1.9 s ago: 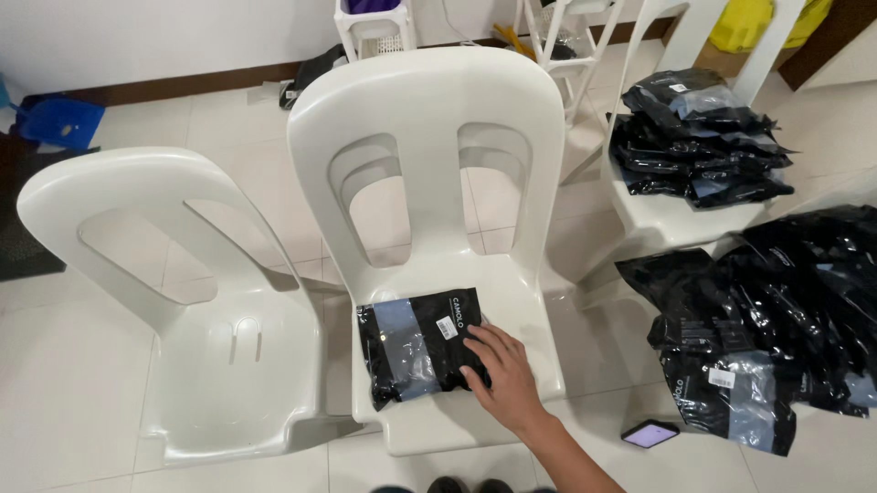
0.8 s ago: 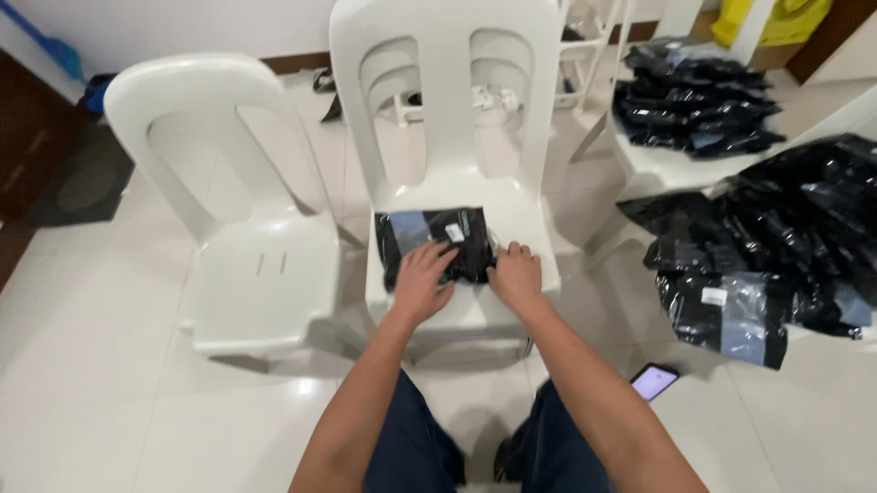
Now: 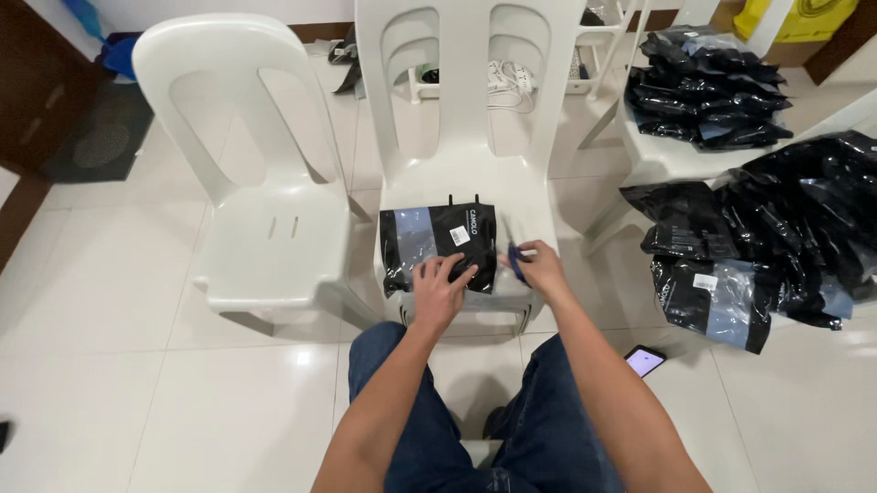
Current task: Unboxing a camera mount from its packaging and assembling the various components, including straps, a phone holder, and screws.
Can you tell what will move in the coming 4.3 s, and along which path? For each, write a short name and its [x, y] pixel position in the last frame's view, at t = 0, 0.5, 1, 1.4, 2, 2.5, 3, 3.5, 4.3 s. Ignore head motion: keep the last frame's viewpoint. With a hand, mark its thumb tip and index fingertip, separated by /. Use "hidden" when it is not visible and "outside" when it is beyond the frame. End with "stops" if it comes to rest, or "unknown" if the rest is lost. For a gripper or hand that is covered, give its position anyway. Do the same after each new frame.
black and blue CAMOLO pouch: [437, 246] [454, 149] [433, 139] [399, 176] [412, 195] [415, 199] [410, 196] [415, 195] [405, 194]
blue-handled scissors: [514, 255] [481, 154] [521, 171] [503, 253] [479, 284] stops
left hand: [462, 276]/[476, 269] [467, 257]/[480, 270] [471, 212]/[451, 181] [448, 211]/[441, 210] [456, 226]/[444, 222] [456, 230]/[446, 228] [454, 228]/[444, 228] [453, 227]/[444, 227] [464, 231]/[449, 226]
right hand: [504, 256]/[520, 248] [452, 171]/[480, 147] [494, 183]/[523, 151] [500, 259]/[502, 245] [472, 296]/[478, 276] [472, 295]/[477, 276] [469, 294]/[478, 278] [474, 292]/[481, 274] [478, 289]/[486, 276]

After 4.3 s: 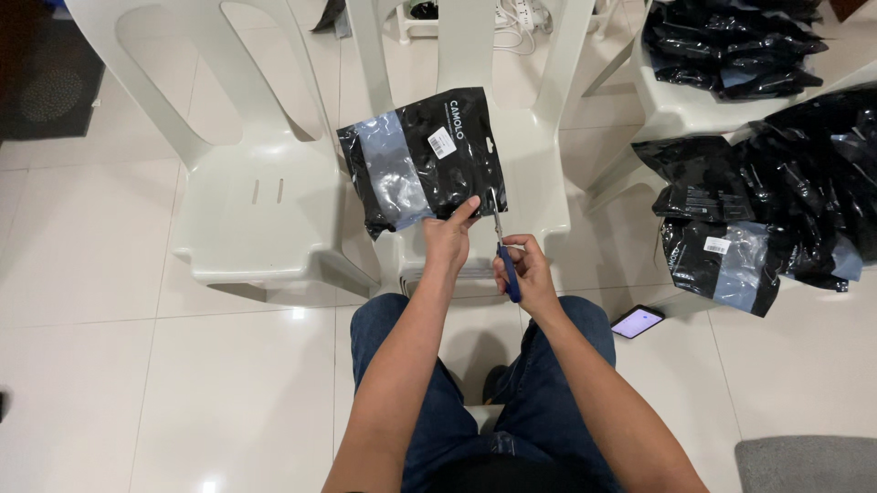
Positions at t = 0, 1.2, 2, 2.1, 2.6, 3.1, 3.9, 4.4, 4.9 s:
black and blue CAMOLO pouch: [422, 160] [435, 181] [412, 189] [417, 184] [438, 175] [484, 177] [507, 180] [507, 180] [499, 174]
blue-handled scissors: [503, 253] [506, 191] [507, 153] [503, 181] [496, 202] [507, 226] stops
left hand: [480, 194]/[462, 188] [495, 226]/[472, 203] [465, 231]/[449, 220] [454, 229]/[443, 221] [459, 221]/[452, 214] [488, 247]/[464, 263] [494, 211]/[490, 199] [492, 204]/[493, 197] [489, 215]/[485, 199]
right hand: [493, 259]/[502, 244] [496, 187]/[508, 185] [503, 165]/[520, 155] [503, 193]/[518, 183] [505, 213]/[509, 208] [488, 190]/[490, 188] [492, 199]/[499, 198] [488, 213]/[500, 196] [487, 205]/[493, 192]

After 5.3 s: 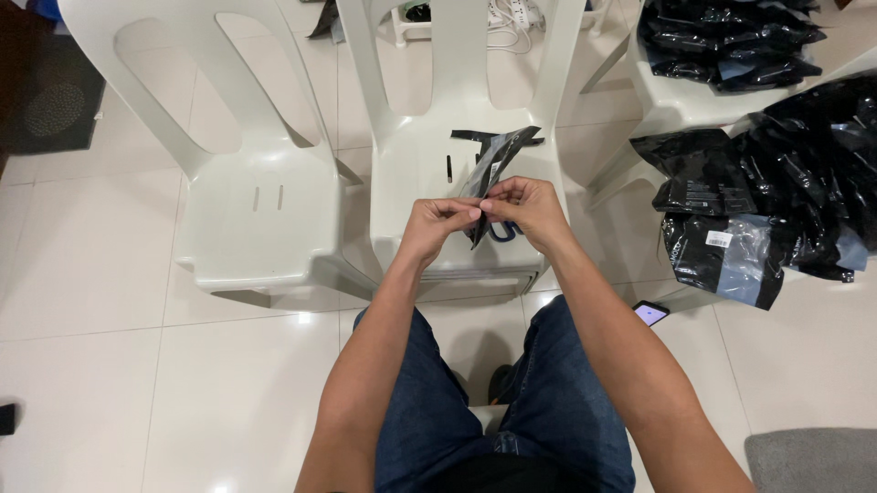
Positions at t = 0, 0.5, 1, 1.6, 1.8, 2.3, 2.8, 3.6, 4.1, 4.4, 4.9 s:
black and blue CAMOLO pouch: [493, 175] [498, 168] [503, 165] [470, 181] [483, 173] [480, 149] [468, 124] [463, 160] [396, 113] [348, 86] [455, 80]
clear plastic bag for phone holder: hidden hidden hidden hidden hidden hidden hidden hidden [465, 191] [458, 171] [452, 182]
left hand: [483, 214]/[479, 207] [486, 208]/[483, 211] [478, 198]/[475, 195] [489, 210]/[488, 218] [502, 213]/[479, 196] [410, 143]/[422, 171] [432, 110]/[430, 96] [429, 142]/[430, 138] [342, 86]/[360, 86] [296, 93]/[310, 91] [426, 117]/[426, 112]
right hand: [481, 207]/[489, 194] [491, 202]/[494, 193] [489, 188]/[488, 203] [501, 213]/[503, 209] [500, 201]/[512, 171] [527, 168]/[517, 147] [514, 178]/[504, 157] [481, 157]/[478, 134] [470, 163]/[471, 144] [474, 168]/[473, 163] [490, 118]/[505, 108]

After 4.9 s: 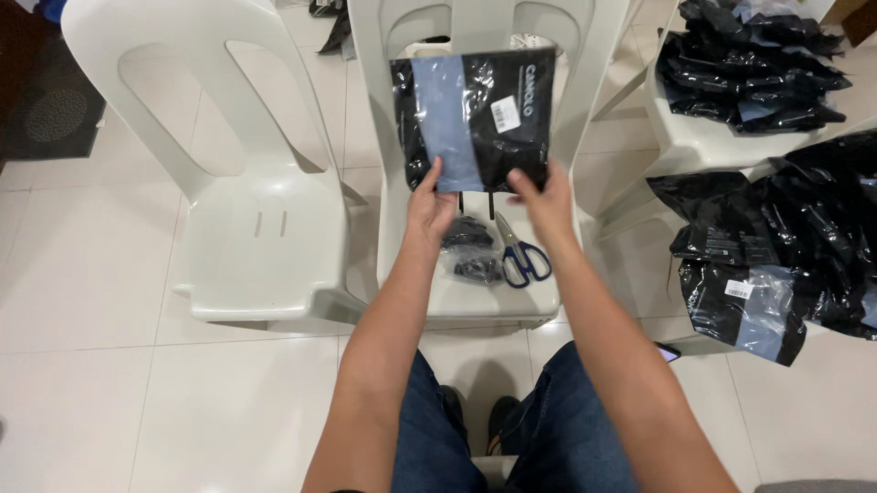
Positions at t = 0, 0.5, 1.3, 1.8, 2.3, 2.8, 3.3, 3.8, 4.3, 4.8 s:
black and blue CAMOLO pouch: [473, 120] [489, 122] [494, 130] [485, 165] stops
blue-handled scissors: [518, 255] [518, 255] [518, 255] [518, 255] [518, 255] [518, 255] [514, 255] [531, 195] [540, 192] [540, 192]
clear plastic bag for phone holder: [467, 231] [467, 231] [467, 231] [470, 233] [476, 224] [502, 217] [474, 224] [466, 229] [500, 233] [504, 238]
clear bag of black mount parts: [474, 268] [474, 268] [474, 268] [474, 268] [474, 268] [458, 249] [492, 304] stops
left hand: [440, 158]/[441, 152] [464, 158]/[447, 136] [455, 152]/[450, 143] [474, 236]/[483, 236] [484, 244]/[459, 195] [443, 210]/[436, 199] [478, 234]/[468, 215] [468, 224]/[461, 211] [493, 221]/[496, 223] [500, 220]/[470, 224]
right hand: [510, 169]/[526, 158] [531, 91]/[535, 79] [554, 97]/[562, 84] [484, 265]/[483, 261] [496, 227]/[505, 210] [527, 204]/[528, 225] [503, 259]/[522, 222] [530, 225]/[544, 191] [499, 229]/[506, 215] [517, 231]/[523, 228]

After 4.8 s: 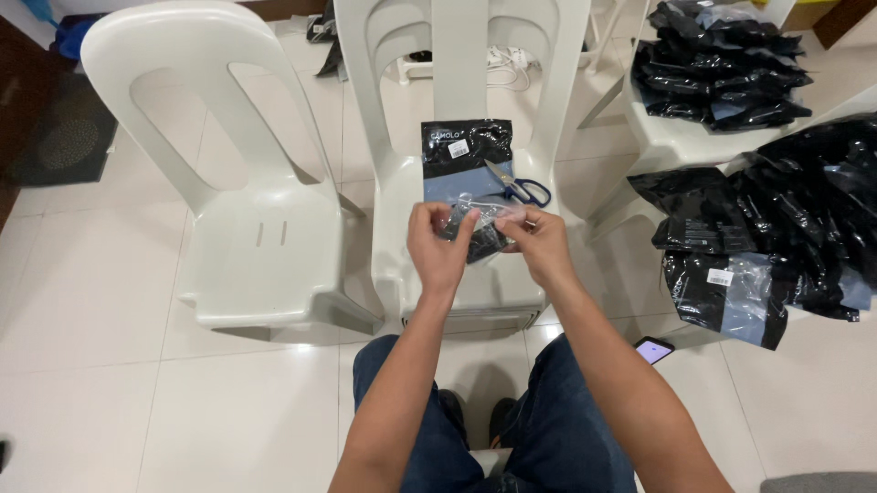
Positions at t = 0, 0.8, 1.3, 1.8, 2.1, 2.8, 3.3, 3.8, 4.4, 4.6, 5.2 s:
clear plastic bag for phone holder: [482, 227] [491, 238] [484, 231] [480, 237] [490, 236] [470, 224] [465, 230] [441, 238] [473, 217] [470, 198] [469, 203]
black phone holder clamp: hidden hidden [483, 233] [476, 239] [486, 236] [473, 223] [481, 231] [506, 219] [497, 222] stops
left hand: [477, 210]/[450, 216] [489, 229]/[484, 232] [460, 210]/[462, 222] [453, 218]/[472, 222] [489, 211]/[485, 205] [443, 179]/[446, 191] [443, 199]/[447, 219] [406, 216]/[416, 231] [459, 208]/[460, 205] [450, 191]/[441, 177] [441, 215]/[434, 185]
right hand: [495, 222]/[501, 220] [503, 231]/[504, 231] [518, 216]/[517, 224] [518, 224]/[521, 225] [521, 220]/[497, 221] [495, 242]/[507, 227] [492, 243]/[494, 228] [525, 222]/[529, 222] [487, 220]/[491, 200] [487, 200]/[503, 198] [496, 195]/[502, 183]

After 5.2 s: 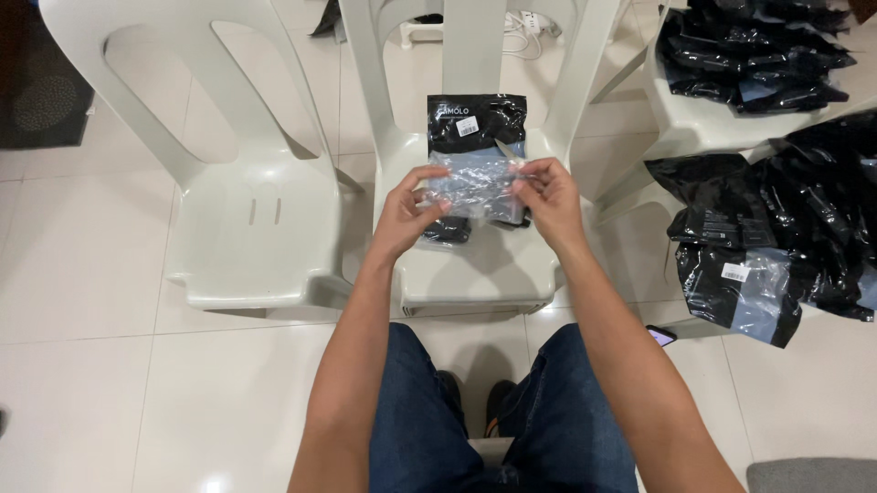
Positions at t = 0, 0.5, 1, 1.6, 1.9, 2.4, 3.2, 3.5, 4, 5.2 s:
clear plastic bag for phone holder: [478, 186] [617, 184] [593, 247] hidden hidden hidden hidden hidden hidden hidden
clear bag of black mount parts: [447, 229] [468, 230] [458, 219] [460, 223] [453, 234] [463, 275] [504, 306] [514, 312] [522, 300] [500, 258]
left hand: [451, 203]/[445, 170] [449, 204]/[448, 181] [445, 223]/[442, 202] [457, 215]/[437, 207] [456, 213]/[422, 213] [465, 217]/[472, 218] [492, 244]/[494, 251] [484, 229]/[493, 241] [487, 226]/[486, 206] [463, 206]/[467, 215]
right hand: [511, 182]/[519, 169] [637, 212]/[657, 209] [597, 263]/[620, 270] [483, 215]/[504, 180] [477, 204]/[481, 201] [490, 196]/[481, 203] [491, 246]/[496, 246] [495, 232]/[496, 235] [499, 232]/[505, 237] [524, 219]/[531, 207]

